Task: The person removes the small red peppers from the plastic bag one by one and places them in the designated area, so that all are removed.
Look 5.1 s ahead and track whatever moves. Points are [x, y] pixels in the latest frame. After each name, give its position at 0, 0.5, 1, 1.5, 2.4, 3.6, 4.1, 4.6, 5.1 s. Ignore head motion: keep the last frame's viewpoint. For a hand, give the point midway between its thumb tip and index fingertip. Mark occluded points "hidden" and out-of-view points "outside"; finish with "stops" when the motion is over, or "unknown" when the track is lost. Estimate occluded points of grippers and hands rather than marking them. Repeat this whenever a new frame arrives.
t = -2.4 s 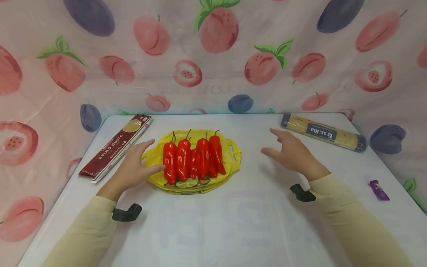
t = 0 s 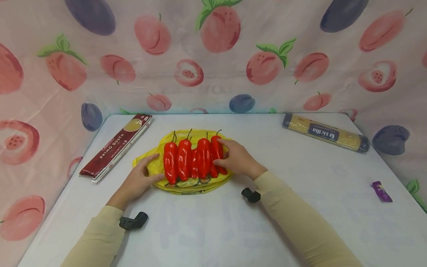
small red pepper: [218, 153] [217, 152] [218, 152] [219, 149] [247, 140] [299, 155] [311, 156] [319, 157] [318, 156]
right hand: [216, 150] [215, 152] [214, 153] [216, 149] [244, 139] [295, 153] [308, 154] [317, 154] [318, 155]

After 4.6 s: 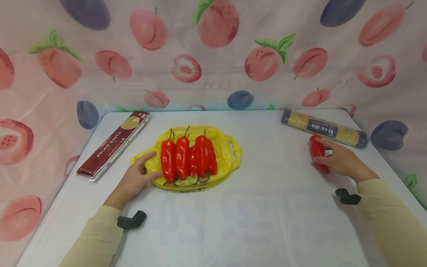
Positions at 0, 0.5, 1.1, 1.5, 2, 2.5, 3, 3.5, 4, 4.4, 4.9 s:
small red pepper: [318, 153] [317, 152] [309, 156] [312, 155] [319, 154] stops
right hand: [315, 151] [317, 151] [311, 151] [314, 152] [322, 151] [323, 147] [317, 139] [288, 139] [255, 143] [232, 148] [211, 151]

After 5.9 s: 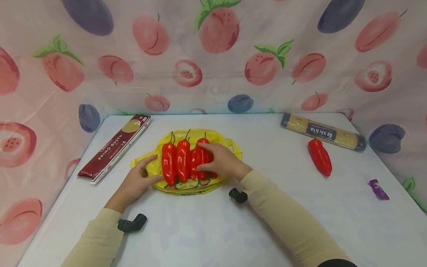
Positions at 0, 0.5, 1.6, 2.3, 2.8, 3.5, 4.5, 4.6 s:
small red pepper: [203, 157] [202, 157] [203, 156] [228, 150] [253, 151] [279, 154] [300, 157] [300, 158]
right hand: [198, 156] [198, 157] [200, 154] [225, 148] [252, 147] [278, 151] [300, 154] [301, 155]

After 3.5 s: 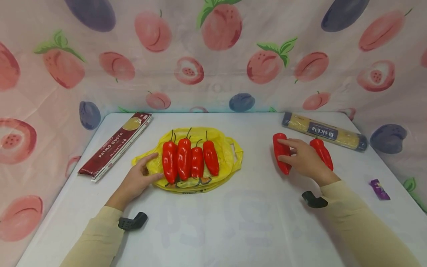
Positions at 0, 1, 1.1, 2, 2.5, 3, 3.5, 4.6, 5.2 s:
small red pepper: [282, 153] [303, 155] stops
right hand: [279, 150] [301, 154] [302, 154] [303, 154] [304, 153] [302, 150] [273, 148] [215, 151] [194, 152]

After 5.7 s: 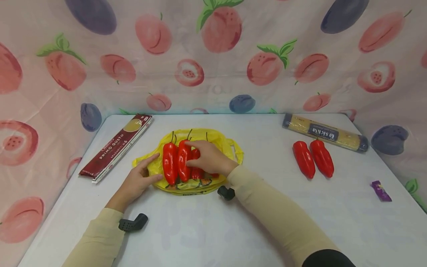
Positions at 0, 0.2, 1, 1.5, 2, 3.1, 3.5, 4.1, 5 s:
small red pepper: [184, 160] [184, 160] [184, 160] [183, 159] [191, 155] [237, 151] [254, 153] [272, 159] [286, 162]
right hand: [186, 153] [184, 152] [180, 151] [180, 148] [187, 144] [234, 141] [251, 143] [269, 149] [284, 152]

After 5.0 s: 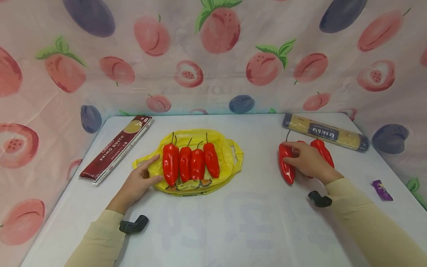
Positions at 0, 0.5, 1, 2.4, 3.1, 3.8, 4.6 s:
right hand: [284, 152] [285, 152] [285, 152] [284, 153] [286, 143] [242, 145] [194, 156]

